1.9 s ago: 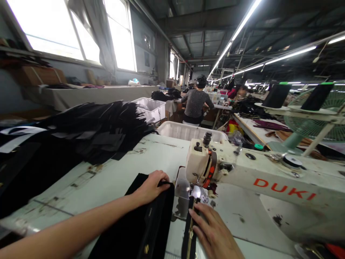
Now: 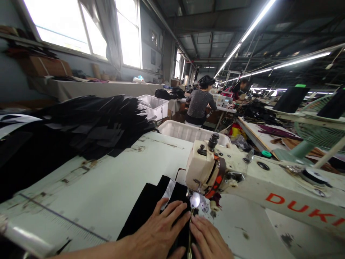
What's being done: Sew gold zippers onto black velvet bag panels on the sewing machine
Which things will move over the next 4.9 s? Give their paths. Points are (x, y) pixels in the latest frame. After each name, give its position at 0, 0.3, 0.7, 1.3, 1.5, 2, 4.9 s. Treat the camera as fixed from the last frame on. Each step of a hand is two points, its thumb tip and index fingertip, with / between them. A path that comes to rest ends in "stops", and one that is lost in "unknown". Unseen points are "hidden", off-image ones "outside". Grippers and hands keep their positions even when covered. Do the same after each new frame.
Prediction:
gold zipper with black tape: (190, 239) (191, 239) (191, 238) (191, 235) (192, 228) (192, 229) (190, 246)
black velvet panel with white label and leather patch: (156, 224) (156, 224) (156, 224) (157, 221) (161, 216) (161, 217) (152, 236)
left hand: (178, 251)/(192, 219) (177, 248)/(191, 215) (180, 250)/(194, 216) (177, 244)/(193, 212) (180, 233)/(194, 205) (180, 238)/(193, 206) outside
right hand: (198, 239)/(189, 225) (198, 239)/(189, 224) (199, 234)/(192, 214) (194, 225)/(191, 209) (194, 217)/(192, 201) (194, 220)/(192, 202) unknown

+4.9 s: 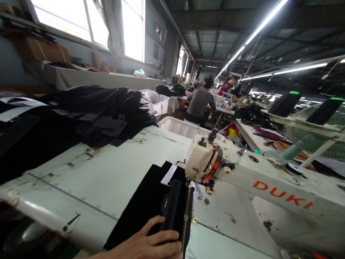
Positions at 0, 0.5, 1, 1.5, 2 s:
gold zipper with black tape: (186, 222) (187, 208) (188, 202) (186, 217) (186, 221)
black velvet panel with white label and leather patch: (154, 212) (158, 199) (161, 188) (159, 192) (158, 193)

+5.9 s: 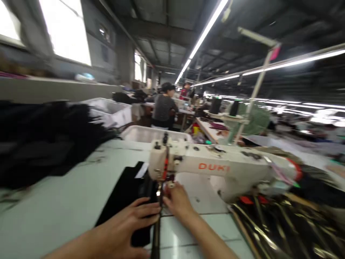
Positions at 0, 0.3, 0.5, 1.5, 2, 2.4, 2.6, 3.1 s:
gold zipper with black tape: (157, 222) (152, 223) (153, 222) (153, 225) (152, 213) (152, 203) (153, 202) (155, 193)
black velvet panel with white label and leather patch: hidden (121, 207) (122, 206) (122, 208) (124, 199) (127, 191) (126, 190) (130, 182)
right hand: (163, 198)/(161, 195) (165, 197)/(161, 197) (165, 195)/(163, 196) (165, 200)/(157, 193) (166, 203)/(155, 197) (163, 210)/(154, 214) (162, 212)/(153, 217) (163, 208)/(154, 204)

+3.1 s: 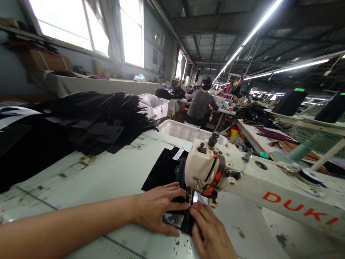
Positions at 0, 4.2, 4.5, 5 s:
gold zipper with black tape: (191, 199) (184, 237) (184, 234) (187, 223)
black velvet panel with white label and leather patch: (167, 177) (223, 249) (222, 244) (218, 229)
plain black velvet panel: hidden (145, 228) (147, 225) (152, 215)
left hand: (179, 241)/(193, 208) outside outside/(189, 230) (172, 252)/(191, 218)
right hand: (199, 223)/(188, 212) (185, 241)/(185, 223) (192, 237)/(189, 217) (191, 222)/(188, 206)

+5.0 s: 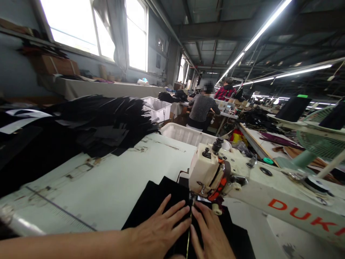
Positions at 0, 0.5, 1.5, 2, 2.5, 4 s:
left hand: (176, 258)/(195, 223) outside/(195, 221) (176, 239)/(193, 226) unknown
right hand: (195, 228)/(192, 211) (197, 235)/(192, 218) (196, 233)/(188, 221) unknown

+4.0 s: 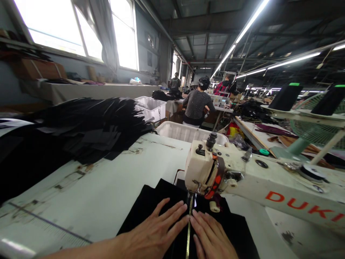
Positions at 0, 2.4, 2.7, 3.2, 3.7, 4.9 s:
gold zipper with black tape: (189, 230) (195, 234) (189, 233) (190, 226) (191, 220) (191, 219)
black velvet panel with white label and leather patch: (224, 236) (238, 254) (225, 236) (226, 227) (224, 223) (225, 223)
plain black velvet panel: (152, 223) hidden (155, 225) (159, 217) (158, 214) (159, 212)
right hand: (200, 233)/(191, 218) (194, 230)/(191, 210) (195, 231)/(191, 211) (197, 222)/(191, 205) (200, 220)/(193, 208) (201, 218)/(192, 204)

